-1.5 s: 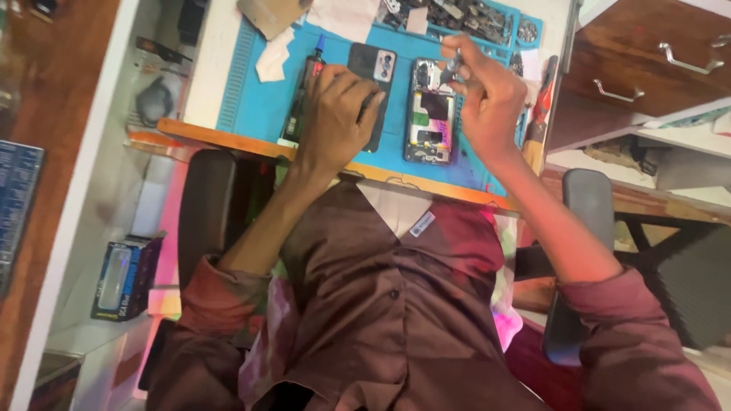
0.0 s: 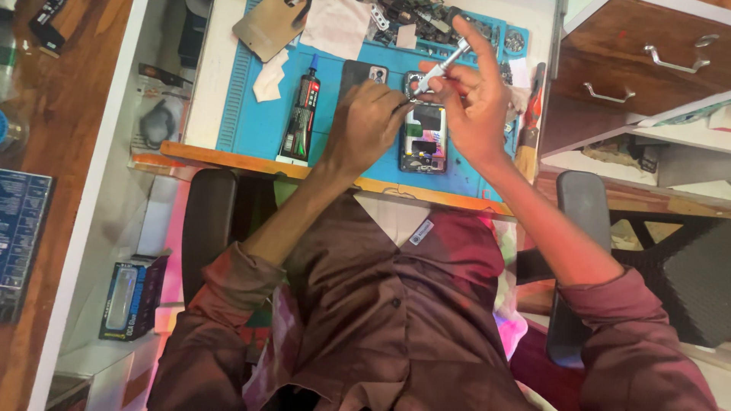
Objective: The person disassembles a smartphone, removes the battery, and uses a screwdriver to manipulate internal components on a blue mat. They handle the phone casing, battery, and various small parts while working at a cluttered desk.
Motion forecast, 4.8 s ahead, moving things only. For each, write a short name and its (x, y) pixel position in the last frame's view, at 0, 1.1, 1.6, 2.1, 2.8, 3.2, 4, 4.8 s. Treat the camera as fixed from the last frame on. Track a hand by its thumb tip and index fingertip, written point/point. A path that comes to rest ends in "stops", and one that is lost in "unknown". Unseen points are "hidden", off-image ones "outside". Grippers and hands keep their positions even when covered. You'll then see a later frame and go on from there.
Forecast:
silver precision screwdriver: (439, 70) (445, 70) (439, 67) (433, 73) (438, 65) (444, 67) (436, 64) (412, 64)
left hand: (412, 109)/(403, 102) (376, 119)/(364, 107) (378, 105)/(367, 98) (362, 81)/(348, 81) (403, 114)/(388, 101) (380, 107)/(370, 106) (368, 125)/(346, 120) (369, 113)/(353, 111)
right hand: (439, 77)/(469, 26) (445, 79)/(459, 34) (438, 74)/(438, 42) (451, 77)/(437, 37) (434, 72)/(462, 19) (440, 70)/(471, 22) (428, 77)/(441, 33) (425, 77)/(407, 40)

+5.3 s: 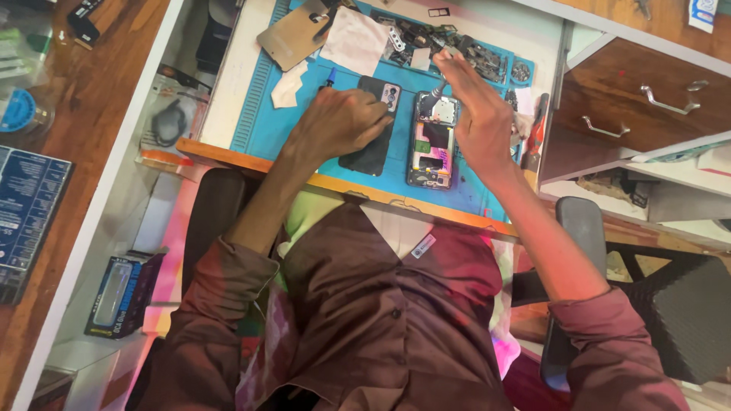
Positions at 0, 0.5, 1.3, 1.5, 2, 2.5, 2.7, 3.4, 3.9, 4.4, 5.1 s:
silver precision screwdriver: (440, 83) (444, 79) (458, 77) (454, 81) (446, 78) (442, 80) (442, 80) (442, 79) (436, 88) (452, 80) (447, 80)
left hand: (388, 121)/(370, 119) (392, 121)/(375, 120) (391, 125)/(382, 119) (376, 130)/(360, 128) (377, 132)/(356, 129) (382, 97)/(372, 92) (383, 99)/(375, 93) (393, 113)/(389, 104) (404, 122)/(399, 105) (380, 99)/(377, 92) (378, 100)/(373, 92)
right hand: (459, 95)/(442, 57) (460, 99)/(443, 55) (455, 83)/(484, 37) (452, 87)/(476, 41) (442, 91)/(443, 50) (457, 100)/(442, 55) (464, 98)/(443, 54) (459, 99)/(445, 52) (442, 90)/(463, 45) (452, 91)/(463, 45) (450, 92)/(455, 46)

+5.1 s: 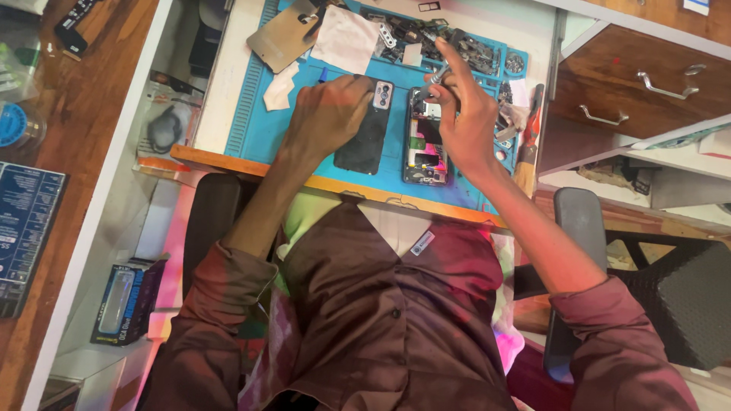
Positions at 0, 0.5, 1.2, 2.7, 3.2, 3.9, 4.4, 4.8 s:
silver precision screwdriver: (437, 74) (430, 76) (433, 76) (473, 62) (475, 63) (473, 67) (471, 68) (447, 78)
left hand: (370, 97)/(365, 89) (374, 101)/(368, 97) (403, 116)/(394, 109) (380, 120)/(362, 120) (382, 118)/(365, 120) (384, 119)/(366, 122) (388, 119)/(372, 120) (407, 125)/(390, 117)
right hand: (441, 86)/(443, 40) (443, 92)/(428, 49) (434, 86)/(460, 30) (456, 73)/(475, 38) (459, 70)/(473, 37) (494, 79)/(483, 30) (483, 70)/(483, 27) (454, 81)/(475, 30)

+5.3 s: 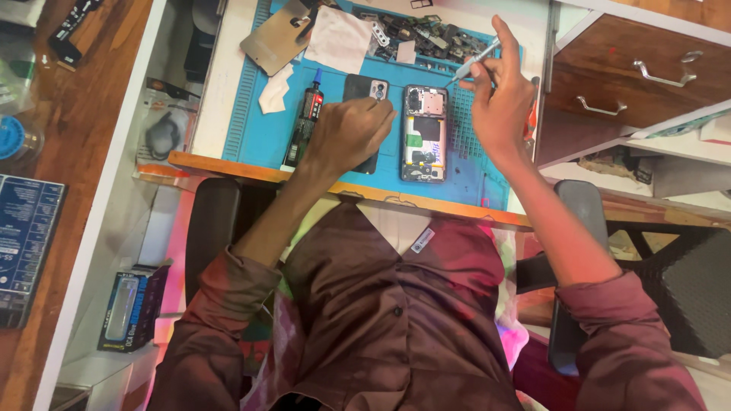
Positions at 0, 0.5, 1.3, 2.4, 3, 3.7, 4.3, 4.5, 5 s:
silver precision screwdriver: (472, 63) (473, 62) (472, 62) (456, 60) (460, 61) (459, 61) (456, 63) (463, 61) (435, 75)
left hand: (393, 113)/(379, 120) (393, 117)/(378, 121) (385, 115)/(367, 117) (387, 126)/(374, 123) (410, 181)/(423, 164) (409, 184)/(416, 150) (413, 167)/(419, 115) (411, 160)/(416, 117) (397, 113)/(389, 109)
right hand: (475, 60)/(497, 16) (480, 61)/(499, 12) (476, 65)/(497, 20) (476, 68)/(466, 19) (461, 64)/(471, 20) (468, 66)/(474, 20) (477, 73)/(467, 22) (461, 68)/(477, 17) (432, 85)/(462, 36)

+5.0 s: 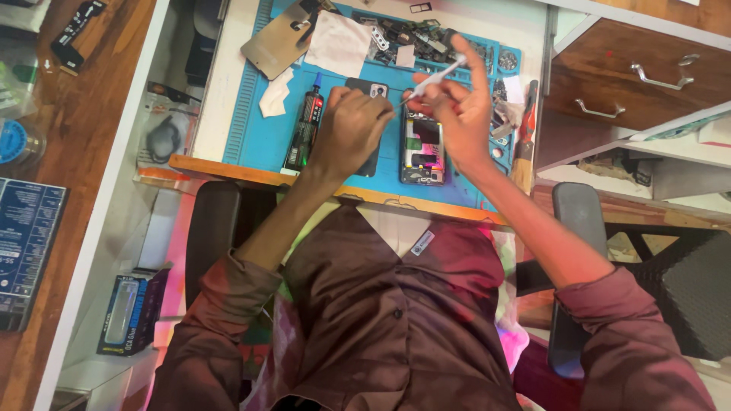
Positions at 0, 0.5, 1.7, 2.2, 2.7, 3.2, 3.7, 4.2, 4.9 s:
silver precision screwdriver: (434, 79) (461, 64) (430, 55) (441, 56) (436, 55) (443, 49) (458, 52) (454, 52) (445, 61)
left hand: (396, 116)/(389, 112) (374, 123)/(358, 115) (388, 108)/(377, 102) (393, 86)/(389, 81) (396, 91)/(392, 88) (408, 95)/(397, 85) (380, 110)/(362, 110) (373, 131)/(347, 126) (387, 86)/(365, 96)
right hand: (431, 89)/(460, 40) (450, 70)/(487, 29) (459, 66)/(434, 13) (448, 60)/(447, 13) (453, 62)/(442, 10) (438, 58)/outside (455, 62)/(480, 9) (448, 65)/(456, 18) (468, 76)/(447, 26)

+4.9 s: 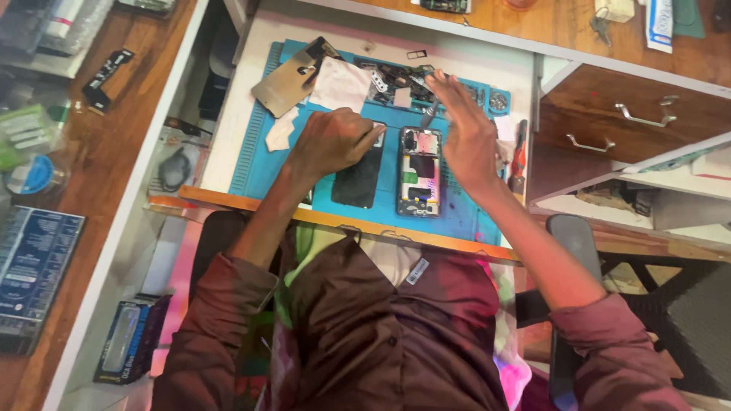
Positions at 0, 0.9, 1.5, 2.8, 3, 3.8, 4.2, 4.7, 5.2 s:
silver precision screwdriver: (432, 108) (436, 104) (434, 101) (427, 104) (443, 95) (418, 97) (414, 95) (420, 101) (423, 98)
left hand: (380, 130)/(361, 139) (384, 128)/(379, 122) (396, 138)/(389, 130) (398, 143)/(387, 135) (392, 145)/(378, 141) (383, 151)/(357, 151) (380, 127)/(359, 134) (371, 111)/(351, 126) (377, 117)/(357, 128)
right hand: (453, 121)/(431, 79) (429, 113)/(439, 69) (433, 107)/(456, 63) (425, 111)/(449, 69) (435, 102)/(461, 61) (417, 106)/(411, 70) (404, 105)/(413, 72) (444, 108)/(420, 70) (436, 104)/(428, 65)

